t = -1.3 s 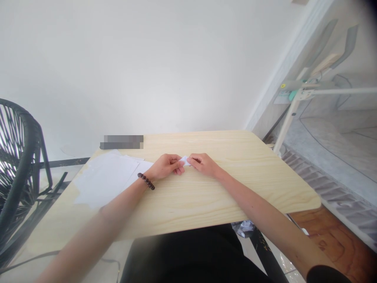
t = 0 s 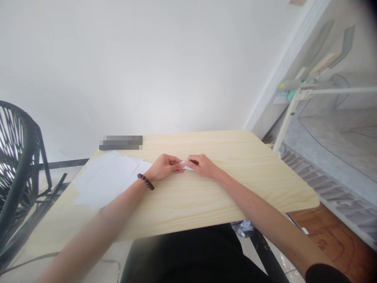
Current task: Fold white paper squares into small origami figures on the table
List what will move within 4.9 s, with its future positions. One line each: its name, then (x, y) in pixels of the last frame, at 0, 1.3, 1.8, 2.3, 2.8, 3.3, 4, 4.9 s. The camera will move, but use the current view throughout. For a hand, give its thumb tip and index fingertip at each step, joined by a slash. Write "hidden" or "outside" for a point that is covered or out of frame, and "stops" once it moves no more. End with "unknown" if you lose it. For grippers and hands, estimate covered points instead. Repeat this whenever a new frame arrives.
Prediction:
left hand: (185, 166)/(186, 168) (183, 163)/(184, 167) (184, 166)/(183, 170) (184, 164)/(185, 168) (183, 161)/(185, 157) (182, 160)/(181, 159) (183, 158)/(187, 166) (183, 160)/(185, 158)

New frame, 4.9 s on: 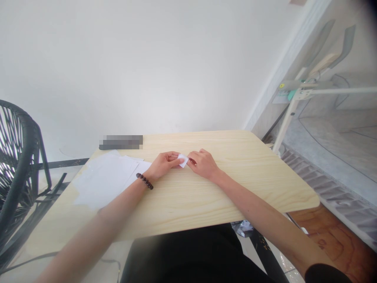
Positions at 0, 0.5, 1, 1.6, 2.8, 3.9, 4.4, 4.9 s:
left hand: (183, 160)/(185, 157) (183, 161)/(183, 158) (180, 157)/(182, 157) (181, 157)/(182, 158) (185, 163)/(185, 168) (183, 160)/(184, 160) (185, 166)/(185, 165) (183, 164)/(183, 166)

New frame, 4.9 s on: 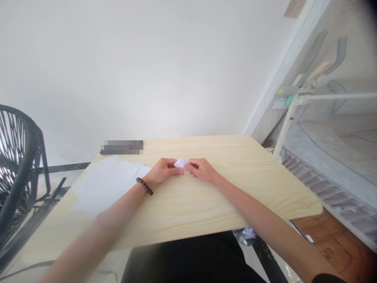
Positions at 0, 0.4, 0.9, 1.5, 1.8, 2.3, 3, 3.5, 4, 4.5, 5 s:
left hand: (184, 170)/(184, 171) (182, 165)/(185, 170) (182, 164)/(183, 166) (183, 168)/(184, 168) (183, 170)/(184, 170) (181, 169)/(183, 163) (181, 168)/(180, 167) (183, 169)/(178, 172) (183, 170)/(178, 170) (184, 170)/(177, 171) (184, 170)/(179, 166)
right hand: (187, 166)/(189, 173) (187, 166)/(191, 173) (186, 168)/(190, 175) (188, 164)/(190, 171) (188, 165)/(191, 172) (188, 166)/(188, 162) (187, 168)/(186, 165) (187, 170)/(185, 166) (192, 166)/(187, 166) stops

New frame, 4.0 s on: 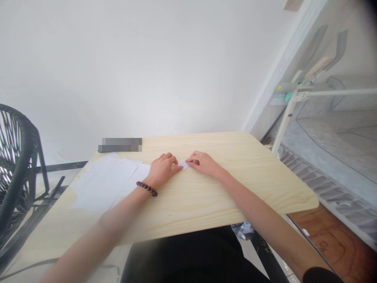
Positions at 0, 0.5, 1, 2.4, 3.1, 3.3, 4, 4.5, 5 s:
small folded white paper: (183, 164) (183, 164) (182, 164) (180, 161) (179, 162) (181, 163) (181, 164) (181, 153) (182, 157)
left hand: (182, 166)/(177, 167) (183, 167)/(176, 168) (183, 167)/(178, 163) (179, 163)/(178, 161) (182, 165)/(181, 164) (180, 160)/(180, 160) (179, 159)/(180, 160) (172, 151)/(174, 152) (180, 164)/(183, 158)
right hand: (190, 163)/(186, 163) (191, 163)/(186, 163) (190, 163)/(186, 161) (187, 162)/(186, 164) (186, 161)/(186, 165) (186, 161)/(186, 165) (188, 160)/(186, 162) (194, 152)/(189, 152) (192, 155)/(187, 154)

